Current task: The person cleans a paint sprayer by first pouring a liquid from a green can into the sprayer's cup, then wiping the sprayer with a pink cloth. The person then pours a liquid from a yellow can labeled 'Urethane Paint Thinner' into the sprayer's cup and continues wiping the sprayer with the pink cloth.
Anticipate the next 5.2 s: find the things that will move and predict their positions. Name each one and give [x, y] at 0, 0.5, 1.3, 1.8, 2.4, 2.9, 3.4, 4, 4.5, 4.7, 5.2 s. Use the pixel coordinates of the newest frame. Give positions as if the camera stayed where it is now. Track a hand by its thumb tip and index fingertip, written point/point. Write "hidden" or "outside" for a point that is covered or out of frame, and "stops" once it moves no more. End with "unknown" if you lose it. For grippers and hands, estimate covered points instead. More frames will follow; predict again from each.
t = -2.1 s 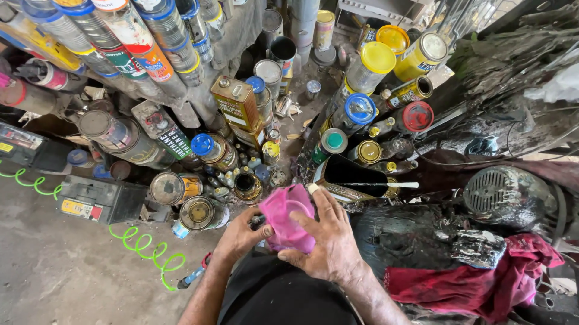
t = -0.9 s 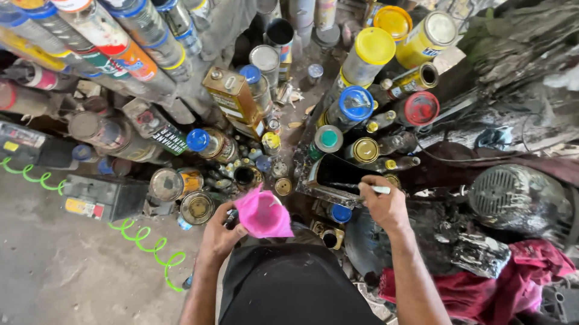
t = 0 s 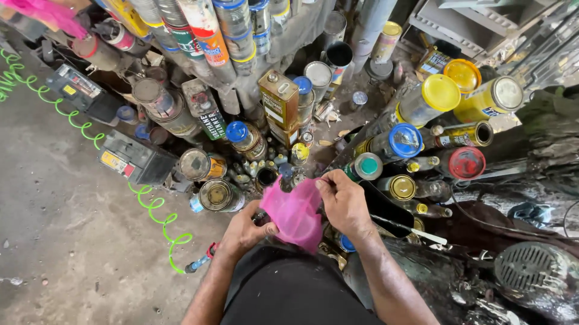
paint spray gun with cup: [265, 217] [262, 216] [256, 214] [258, 212] [266, 209] [270, 205] [260, 207] [246, 212] [251, 212] [255, 208] [257, 204]
pink straining cloth: [294, 213] [293, 205] [277, 212] [282, 207] [295, 211] [298, 210] [288, 212] [273, 212] [278, 212] [282, 209] [286, 209]
white-handled stirring stick: [418, 233] [418, 233] [418, 233] [418, 233] [418, 233] [418, 233] [418, 233] [418, 233] [409, 210] [421, 226] [396, 214]
left hand: [279, 230]/[267, 203] [276, 232]/[264, 206] [269, 230]/[259, 202] [271, 224]/[259, 198] [278, 219]/[263, 198] [284, 222]/[266, 190] [272, 220]/[260, 196] [258, 219]/[248, 200] [263, 219]/[253, 200] [267, 216]/[258, 197] [270, 214]/[260, 196]
right hand: [320, 183]/[323, 183] [316, 176]/[320, 172] [272, 239]/[282, 213] [275, 239]/[286, 211] [414, 248]/[430, 253] [288, 245]/[305, 209] [325, 243]/[341, 211] [374, 238]/[413, 203] [389, 206]/[391, 201] [414, 223]/[414, 220] [386, 215]/[386, 209]

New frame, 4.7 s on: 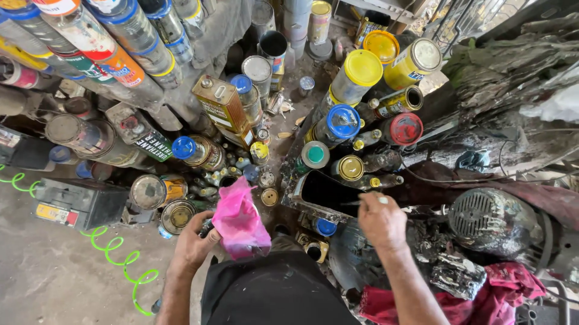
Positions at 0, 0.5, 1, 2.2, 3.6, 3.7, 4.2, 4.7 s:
paint spray gun with cup: [211, 226] [212, 222] [210, 220] [206, 227] [220, 219] stops
open-topped yellow paint thinner can: [324, 196] [324, 196] [324, 196] [311, 204] [232, 290] [230, 288] [217, 289] [211, 294]
white-handled stirring stick: [371, 201] [346, 195] [363, 189] [370, 191] [324, 179] [319, 175] [301, 167] [294, 163]
right hand: [366, 199]/[365, 196] [339, 198]/[338, 192] [354, 188]/[353, 184] [333, 212]/[347, 182] [313, 246]/[298, 209] [309, 246]/[297, 210] [298, 239]/[288, 204] [294, 239]/[284, 202]

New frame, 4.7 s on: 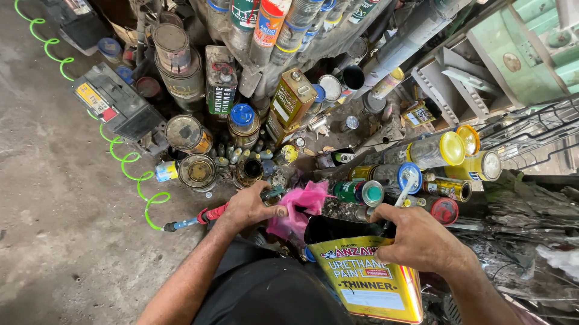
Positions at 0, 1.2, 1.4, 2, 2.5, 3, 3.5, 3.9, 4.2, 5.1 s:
open-topped yellow paint thinner can: [364, 269] [364, 265] [364, 265] [365, 263] [357, 248] [359, 250] [368, 265] [369, 263] [369, 264] [356, 251]
white-handled stirring stick: [404, 195] [402, 188] [402, 188] [399, 187] [398, 179] [396, 180] [397, 180] [398, 177] [397, 178] [388, 176]
right hand: [378, 255]/[375, 220] [377, 250]/[373, 215] [377, 251]/[374, 216] [376, 248]/[372, 212] [379, 243]/[371, 209] [379, 244]/[372, 209] [376, 248]/[371, 211] [377, 246]/[371, 209] [376, 247]/[371, 209] [372, 242]/[363, 205]

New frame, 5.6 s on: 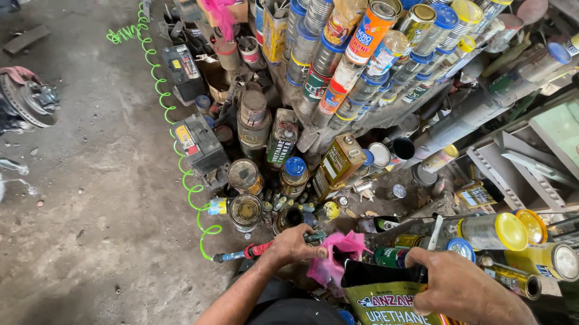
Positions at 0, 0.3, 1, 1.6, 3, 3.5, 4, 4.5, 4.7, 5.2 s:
paint spray gun with cup: [315, 237] [316, 238] [315, 237] [317, 237] [319, 236] [321, 237] [321, 236] [313, 233] [315, 234] [339, 245]
pink straining cloth: [335, 256] [336, 258] [336, 256] [336, 256] [340, 255] [342, 258] [340, 256] [332, 248] [335, 251] [358, 264]
open-topped yellow paint thinner can: [391, 296] [391, 296] [419, 305] [461, 279] [449, 262] [488, 257] [530, 295] [507, 312] [498, 311] outside
white-handled stirring stick: [434, 236] [433, 234] [440, 232] [461, 223] [456, 218] [487, 229] [559, 320] outside outside outside
left hand: [326, 256]/[309, 232] [326, 257]/[310, 232] [324, 256]/[311, 234] [327, 256]/[311, 230] [328, 257]/[314, 230] [328, 258]/[316, 231] [323, 254]/[316, 226] [320, 248]/[313, 225] [325, 248]/[316, 227] [348, 259]/[337, 236]
right hand: [419, 305]/[409, 266] [421, 305]/[410, 267] [418, 306]/[412, 269] [420, 305]/[413, 265] [421, 305]/[415, 269] [426, 319]/[422, 280] outside/[461, 315] outside/[426, 311] [394, 318]/[420, 303] outside/[441, 320]

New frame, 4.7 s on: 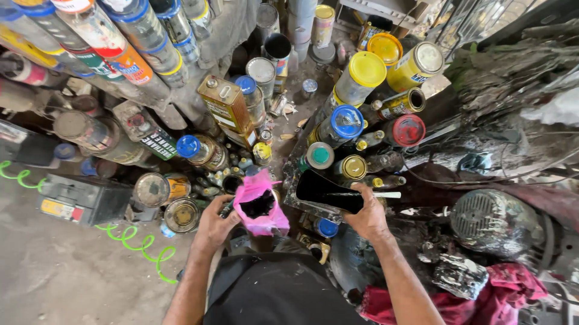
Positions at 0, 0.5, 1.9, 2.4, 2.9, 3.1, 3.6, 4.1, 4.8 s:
paint spray gun with cup: [232, 207] [254, 200] [275, 193] stops
pink straining cloth: [260, 205] [282, 200] [303, 207] [306, 202] [305, 201] [303, 202] [301, 199] [301, 199] [299, 207]
open-topped yellow paint thinner can: [329, 196] [361, 203] stops
white-handled stirring stick: [374, 194] [387, 208] stops
left hand: [244, 214]/[233, 198] [262, 209]/[255, 190] [283, 206]/[268, 187] [283, 202]/[271, 188] [282, 200]/[269, 187] [279, 200]/[268, 188] [278, 199]/[266, 187] [279, 199]/[265, 187] [274, 192]/[266, 188]
right hand: [344, 213]/[355, 186] [353, 226]/[375, 186] [311, 187]/[313, 180] [321, 179]/[322, 173] [326, 190]/[320, 185] [326, 197]/[318, 188] [316, 214]/[314, 184] [311, 216]/[314, 186] [314, 207]/[311, 190]

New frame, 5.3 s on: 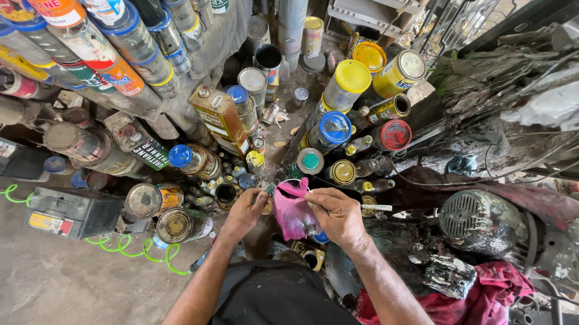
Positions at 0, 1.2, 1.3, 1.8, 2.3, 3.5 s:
paint spray gun with cup: [271, 193] [284, 183] [285, 183] [286, 188] [286, 191] [281, 193]
pink straining cloth: [295, 209] [315, 195] [318, 195] [330, 208] [327, 212] [323, 218]
left hand: [267, 195]/[262, 194] [272, 185]/[270, 186] [270, 185]/[269, 187] [262, 188]/[261, 191] [259, 189]/[259, 195] [254, 191]/[255, 201]
right hand: [312, 204]/[308, 195] [335, 190]/[332, 180] [340, 190]/[337, 181] [355, 203]/[354, 195] [343, 208]/[341, 198] [334, 225]/[333, 206]

